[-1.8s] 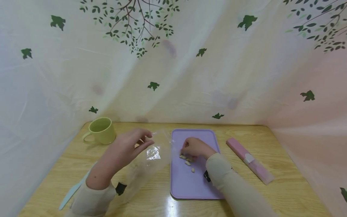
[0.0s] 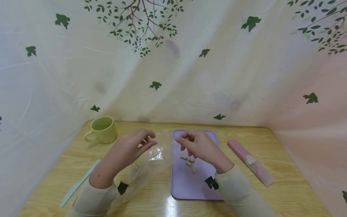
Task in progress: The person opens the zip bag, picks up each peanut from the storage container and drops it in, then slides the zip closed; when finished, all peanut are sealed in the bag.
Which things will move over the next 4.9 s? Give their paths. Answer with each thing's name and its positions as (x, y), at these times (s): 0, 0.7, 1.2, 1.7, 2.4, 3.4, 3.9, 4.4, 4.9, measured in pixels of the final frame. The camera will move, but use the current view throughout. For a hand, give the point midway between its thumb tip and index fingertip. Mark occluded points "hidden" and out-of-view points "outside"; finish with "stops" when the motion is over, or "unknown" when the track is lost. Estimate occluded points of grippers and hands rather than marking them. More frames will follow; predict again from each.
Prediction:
peanut in shell: (191, 160) (191, 160) (190, 160) (189, 161) (188, 145) (173, 148) hidden hidden hidden
right hand: (178, 142) (191, 146) (194, 159) (192, 163) (190, 148) (175, 150) (179, 147) (189, 142) (186, 150)

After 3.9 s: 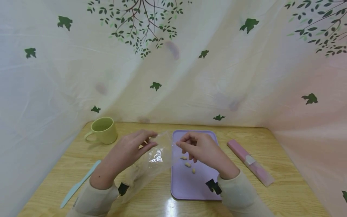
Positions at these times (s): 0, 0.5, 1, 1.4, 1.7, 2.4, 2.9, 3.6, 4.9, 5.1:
peanut in shell: (184, 158) (184, 158) (184, 158) (184, 158) (183, 158) (183, 151) (184, 138) (173, 146) hidden hidden
right hand: (179, 146) (188, 142) (186, 150) (186, 158) (185, 159) (186, 153) (186, 141) (176, 150) (190, 145) (189, 153)

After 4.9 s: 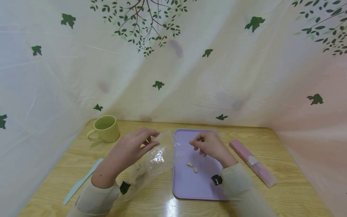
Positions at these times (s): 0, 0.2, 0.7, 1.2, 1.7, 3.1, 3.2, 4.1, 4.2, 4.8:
peanut in shell: (190, 164) (190, 164) (189, 164) (186, 167) (186, 168) (182, 144) (181, 144) (177, 151) (177, 152) hidden
right hand: (192, 145) (191, 153) (191, 163) (187, 167) (188, 167) (184, 145) (183, 145) (178, 150) stops

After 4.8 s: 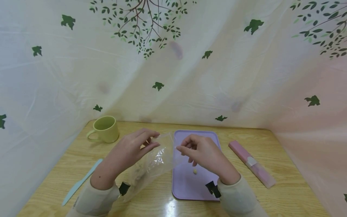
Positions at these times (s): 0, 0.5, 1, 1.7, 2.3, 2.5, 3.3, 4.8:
peanut in shell: (195, 171) (195, 171) (195, 171) (193, 172) (190, 173) (190, 175) (188, 157) (170, 139)
right hand: (180, 150) (193, 142) (196, 160) (195, 172) (192, 174) (193, 175) (190, 158) (173, 144)

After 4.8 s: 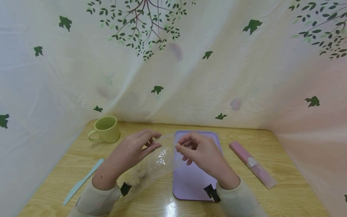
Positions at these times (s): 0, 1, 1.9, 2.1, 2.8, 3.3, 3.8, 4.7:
clear plastic zip bag: (152, 164) (152, 165) (159, 156) (161, 153) (159, 157) (158, 157) (157, 157) (155, 156)
left hand: (161, 142) (160, 142) (152, 130) (150, 129) (155, 135) (150, 127) (142, 126) (136, 130)
right hand: (177, 147) (174, 152) (179, 148) (177, 149) (180, 143) (177, 144) (179, 142) (184, 143)

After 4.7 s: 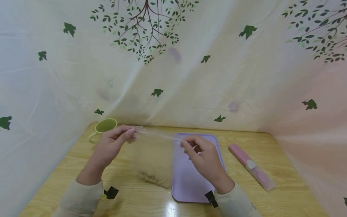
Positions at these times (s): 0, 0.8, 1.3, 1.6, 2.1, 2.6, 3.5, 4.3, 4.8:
clear plastic zip bag: (154, 157) (155, 162) (155, 162) (156, 162) (157, 164) (157, 164) (156, 171) (154, 163) (150, 168)
left hand: (136, 132) (146, 143) (146, 143) (150, 143) (157, 148) (157, 147) (152, 138) (148, 133) (141, 136)
right hand: (182, 144) (165, 146) (167, 149) (165, 148) (162, 149) (163, 149) (166, 144) (181, 129) (181, 138)

